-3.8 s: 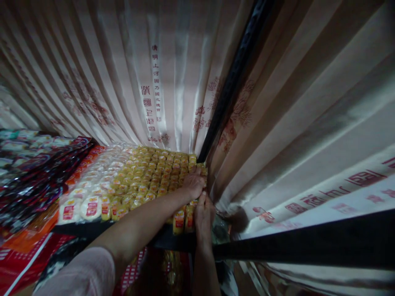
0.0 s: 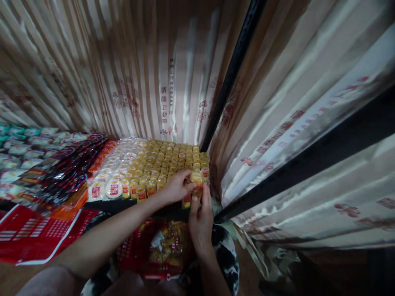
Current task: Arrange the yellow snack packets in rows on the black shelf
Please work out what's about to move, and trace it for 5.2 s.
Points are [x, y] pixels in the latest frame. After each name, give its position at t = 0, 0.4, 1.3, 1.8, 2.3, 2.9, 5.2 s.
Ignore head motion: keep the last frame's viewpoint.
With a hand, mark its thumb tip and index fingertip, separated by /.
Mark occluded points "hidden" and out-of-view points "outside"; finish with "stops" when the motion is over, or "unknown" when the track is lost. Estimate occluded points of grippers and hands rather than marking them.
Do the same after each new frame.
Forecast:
yellow snack packet: [196, 178] [214, 166] [207, 170] [207, 172] [206, 175] hidden [205, 176]
left hand: [195, 185]/[195, 178] [212, 172]/[212, 167] [207, 173]/[207, 170] [206, 171]/[208, 170] [203, 171]/[208, 173] [201, 182]/[207, 183] [147, 242]/[151, 231]
right hand: [197, 198]/[204, 183] [210, 182]/[220, 172] [206, 183]/[209, 175] [207, 182]/[208, 176] [208, 182]/[206, 177] [206, 182]/[206, 178] [151, 231]/[151, 232]

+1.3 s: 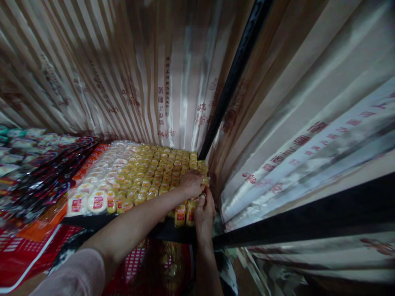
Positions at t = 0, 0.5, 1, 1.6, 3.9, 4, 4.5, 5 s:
yellow snack packet: hidden hidden hidden hidden [137, 256] [136, 258] [178, 212] [206, 189]
left hand: [204, 185]/[205, 181] [203, 183]/[206, 182] [200, 183]/[206, 184] [197, 198]/[204, 199] [133, 266]/[139, 250] [133, 266]/[139, 250] [174, 218]/[182, 203] [203, 192]/[210, 182]
right hand: [203, 197]/[206, 187] [204, 197]/[205, 189] [205, 197]/[204, 190] [203, 197]/[204, 190] [137, 253]/[138, 254] [138, 258]/[138, 256] [178, 243]/[187, 219] [190, 217]/[194, 203]

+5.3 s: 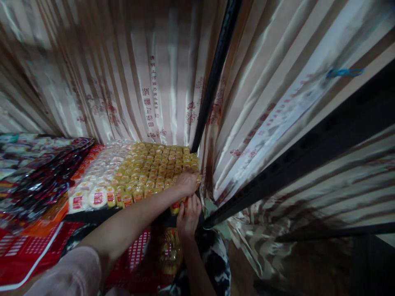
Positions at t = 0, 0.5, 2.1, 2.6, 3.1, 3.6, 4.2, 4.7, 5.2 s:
yellow snack packet: hidden hidden hidden hidden hidden [133, 255] [171, 218] [200, 191] [199, 188]
right hand: [185, 203]/[188, 193] [190, 197]/[196, 186] unknown

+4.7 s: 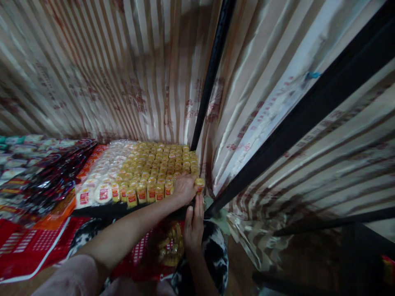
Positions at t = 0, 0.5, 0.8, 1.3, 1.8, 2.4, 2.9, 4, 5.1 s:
yellow snack packet: [186, 194] [186, 194] [186, 194] [186, 194] [186, 194] [187, 193] [188, 191] [198, 188] [198, 189]
left hand: [196, 185]/[197, 181] [197, 185]/[197, 180] [192, 184]/[195, 178] [170, 214]/[179, 211] [175, 214]/[183, 207] [183, 193]/[185, 188] [187, 195]/[190, 191] [195, 193]/[199, 185] [180, 198]/[180, 195]
right hand: [191, 209]/[198, 195] [191, 200]/[197, 189] [189, 200]/[194, 188] [191, 199]/[195, 189] [187, 209]/[189, 197] [184, 213]/[185, 201] [186, 212]/[187, 201] [187, 209]/[197, 198] [189, 208]/[196, 197]

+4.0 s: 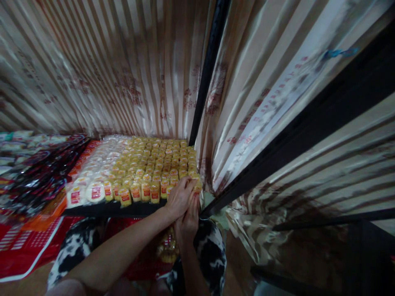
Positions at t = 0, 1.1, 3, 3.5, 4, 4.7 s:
left hand: [191, 191]/[196, 182] [176, 196]/[176, 193] unknown
right hand: [183, 208]/[194, 196] [185, 207]/[193, 195] [149, 233]/[147, 230] unknown

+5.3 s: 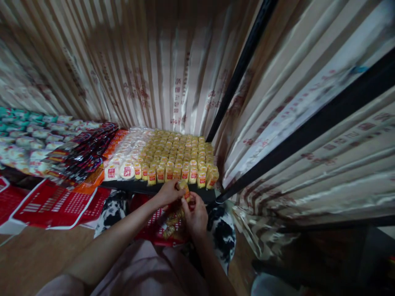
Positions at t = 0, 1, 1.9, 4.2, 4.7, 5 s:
yellow snack packet: [184, 190] [192, 182] [193, 180] stops
yellow snack packet: hidden hidden hidden hidden [168, 206] [178, 190]
left hand: [184, 191]/[183, 190] [191, 181]/[189, 174] [193, 186]/[198, 180] [162, 213]/[164, 214] [167, 208]/[167, 206] [175, 187]/[175, 181]
right hand: [184, 200]/[189, 194] [202, 191]/[199, 181] [196, 192]/[194, 182] [166, 213]/[164, 213] [175, 213]/[173, 204] [191, 190]/[189, 181]

